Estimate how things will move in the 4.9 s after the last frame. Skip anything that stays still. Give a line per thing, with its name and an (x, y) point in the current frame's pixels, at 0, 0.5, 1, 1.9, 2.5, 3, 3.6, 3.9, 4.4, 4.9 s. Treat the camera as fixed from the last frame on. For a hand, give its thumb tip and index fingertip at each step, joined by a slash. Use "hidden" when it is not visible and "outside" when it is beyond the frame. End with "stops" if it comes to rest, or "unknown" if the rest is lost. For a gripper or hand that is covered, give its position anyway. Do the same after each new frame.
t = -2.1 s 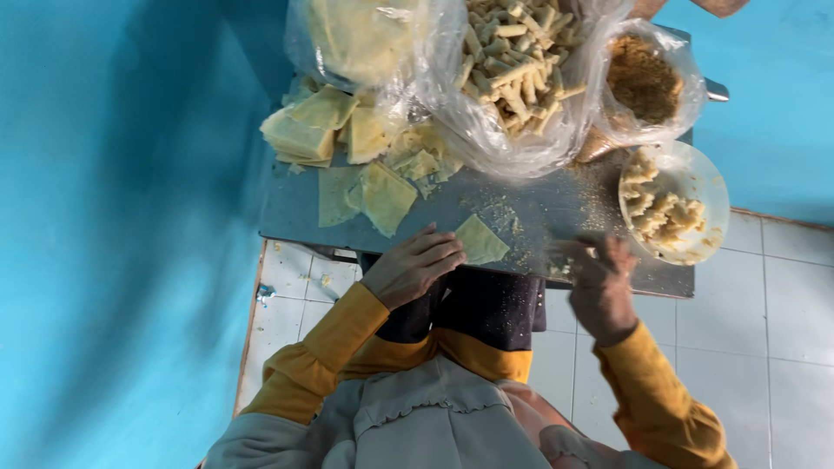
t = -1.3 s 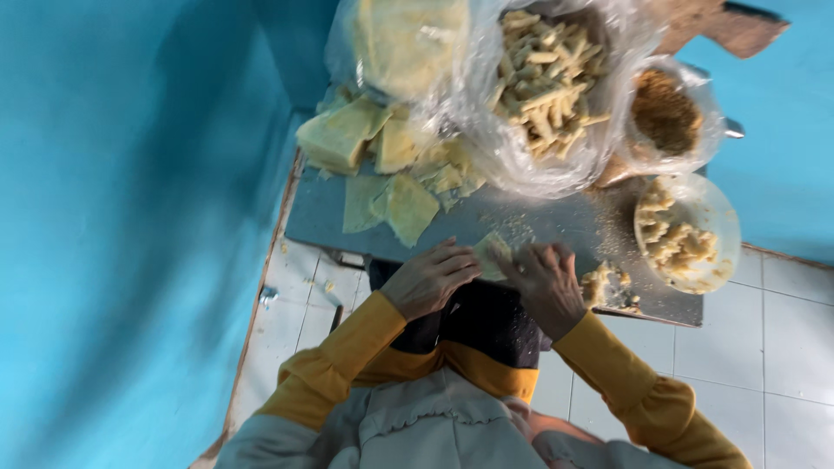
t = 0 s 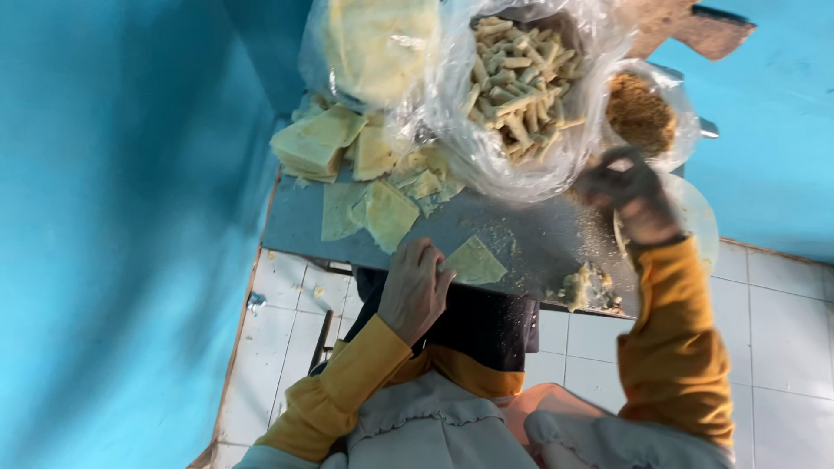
thin yellow pastry wrapper: (474, 262) (474, 262) (488, 244) (499, 231) (508, 210) (503, 203) (496, 202) (493, 209) (495, 209) hidden
thin yellow pastry wrapper: (390, 215) (390, 215) (390, 215) (390, 215) (390, 215) (390, 215) (390, 215) (390, 215) (390, 215) (390, 126)
left hand: (453, 273)/(439, 264) (446, 262)/(438, 260) (462, 274)/(474, 253) (487, 252)/(492, 239) (490, 240)/(496, 227) (493, 236)/(493, 221) (482, 231)/(486, 211) (473, 219)/(480, 208) (490, 239)/(494, 185) (411, 190)/(401, 182)
right hand: (615, 185)/(598, 153) (503, 273)/(491, 264) (518, 252)/(522, 227) (509, 261)/(508, 217) (516, 224)/(521, 188) (509, 227)/(515, 195) (505, 217)/(511, 187) (504, 213)/(508, 166) (502, 231)/(502, 182) (508, 155)/(531, 103)

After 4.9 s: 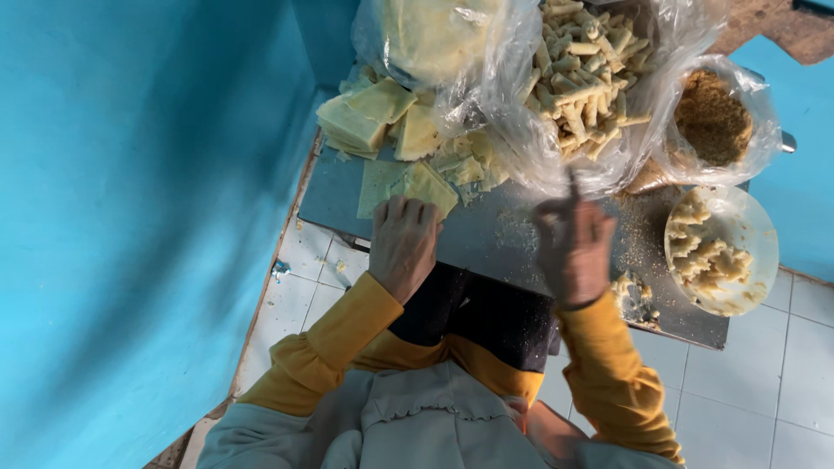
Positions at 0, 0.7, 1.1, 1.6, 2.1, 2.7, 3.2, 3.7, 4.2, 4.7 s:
thin yellow pastry wrapper: (429, 191) (497, 229) (497, 237) (503, 236) (577, 218) (520, 243) (511, 253) (505, 258) stops
thin yellow pastry wrapper: hidden hidden hidden hidden (443, 209) (422, 212) stops
left hand: (439, 227)/(431, 220) (457, 213)/(459, 203) (485, 227)/(499, 231) (507, 255)/(514, 238) (426, 191)/(434, 181) (492, 269)/(495, 258) (483, 285)/(494, 264) (476, 287)/(492, 269) (475, 293)/(486, 275) (476, 291)/(486, 276)
right hand: (535, 207)/(563, 167) (513, 235)/(527, 193) (507, 261)/(542, 216) (517, 254)/(545, 215) (570, 234)/(608, 197) (660, 316)/(635, 283) (653, 333)/(633, 304) (535, 266)/(508, 230) (537, 282)/(504, 255) (694, 135)/(696, 103)

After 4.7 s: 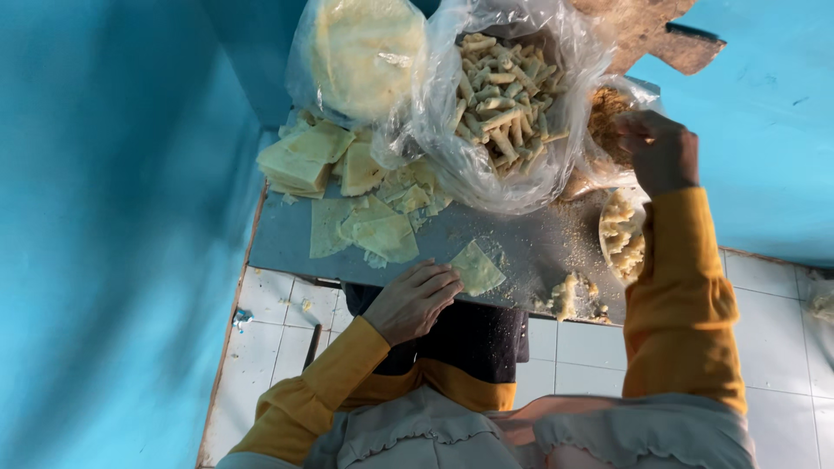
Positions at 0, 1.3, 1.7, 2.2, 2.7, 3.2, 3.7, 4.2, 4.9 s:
thin yellow pastry wrapper: (476, 268) (464, 270) (470, 271) (470, 270) (463, 265) (467, 253) (464, 260) (468, 249) (470, 249)
left hand: (450, 302)/(458, 286) (443, 282)/(433, 275) (454, 283)/(448, 277) (451, 302)/(460, 282) (453, 295)/(459, 279) (460, 284)/(464, 268) (456, 258)/(453, 255) (447, 259)/(453, 250) (458, 275)/(453, 260)
right hand: (620, 135)/(617, 108) (495, 281)/(480, 272) (502, 278)/(496, 257) (490, 278)/(497, 242) (481, 276)/(483, 244) (476, 272)/(478, 228) (476, 271)/(472, 219) (480, 258)/(481, 218) (480, 264)/(482, 234)

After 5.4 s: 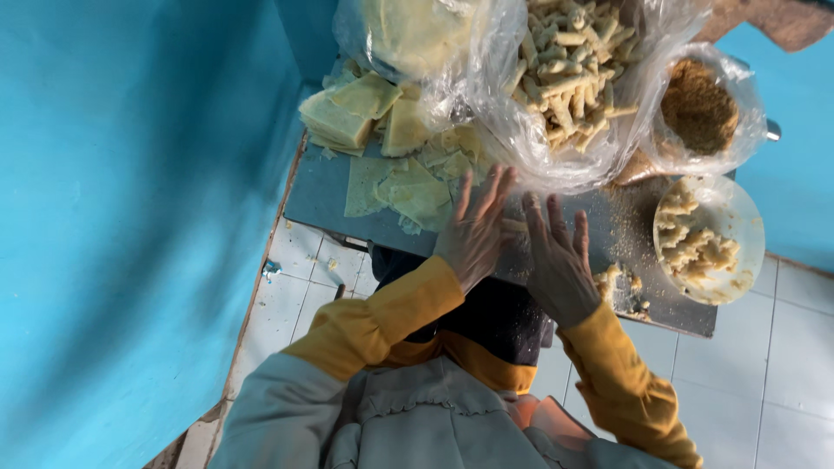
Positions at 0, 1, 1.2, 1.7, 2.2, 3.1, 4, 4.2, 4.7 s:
thin yellow pastry wrapper: (422, 201) (456, 221) (499, 244) (514, 250) (506, 252) (501, 249) (497, 252) (503, 247) (505, 243)
left hand: (510, 233)/(500, 187) (449, 233)/(439, 210) (479, 268)/(480, 249) (492, 282)/(497, 261) (476, 280)/(489, 260) (476, 278)/(484, 261) (473, 279)/(482, 262) (476, 276)/(487, 259) (475, 272)/(484, 255)
right hand: (539, 261)/(530, 207) (487, 228)/(492, 205) (532, 260)/(533, 235) (648, 318)/(620, 284) (625, 295)/(593, 275) (536, 253)/(513, 225) (531, 265)/(507, 231) (598, 222)/(577, 212) (650, 88)/(663, 69)

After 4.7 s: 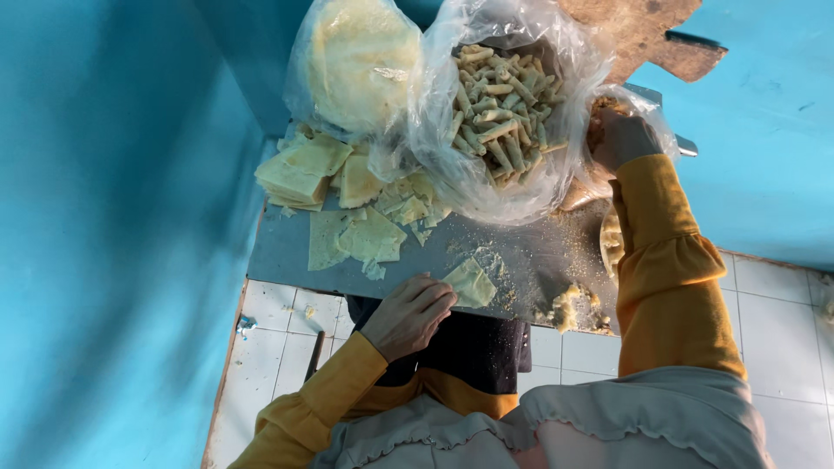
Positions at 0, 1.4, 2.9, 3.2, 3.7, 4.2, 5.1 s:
thin yellow pastry wrapper: (470, 284) (466, 292) (469, 282) (471, 270) (474, 265) (469, 284) hidden
left hand: (445, 316)/(452, 299) (449, 300)/(440, 299) (449, 293)/(454, 280) (450, 285)/(452, 277) (459, 283)/(457, 274) (456, 302)/(453, 267) (364, 292)/(367, 270)
right hand: (580, 130)/(589, 113) (494, 290)/(497, 283) (477, 286)/(475, 273) (476, 281)/(480, 255) (481, 277)/(477, 254) (479, 297)/(478, 260) (402, 244)/(390, 211)

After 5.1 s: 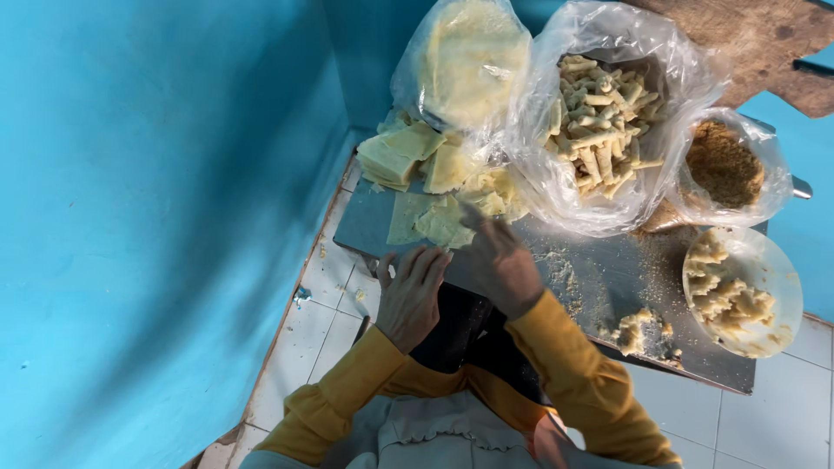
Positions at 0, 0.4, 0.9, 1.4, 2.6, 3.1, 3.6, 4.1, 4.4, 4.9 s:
thin yellow pastry wrapper: (444, 223) (474, 199) (502, 218) (477, 202) (538, 255) (536, 284) (530, 283) (535, 285) (535, 282) (541, 280)
torn pastry wrapper piece: hidden hidden hidden hidden (486, 199) (453, 224) stops
left hand: (438, 278)/(445, 257) (435, 256)/(441, 241) (493, 205)/(496, 204) (473, 184)/(475, 181) (500, 206)/(493, 201) (519, 315)/(524, 301) (512, 311)/(523, 295) (510, 308)/(530, 289) stops
right hand: (482, 239)/(479, 205) (499, 201)/(501, 172) (536, 219)/(546, 176) (518, 210)/(536, 163) (565, 283)/(574, 250) (693, 377)/(668, 340) (682, 371)/(660, 340) (556, 292)/(540, 261) (568, 277)/(556, 249) (718, 233)/(714, 203)

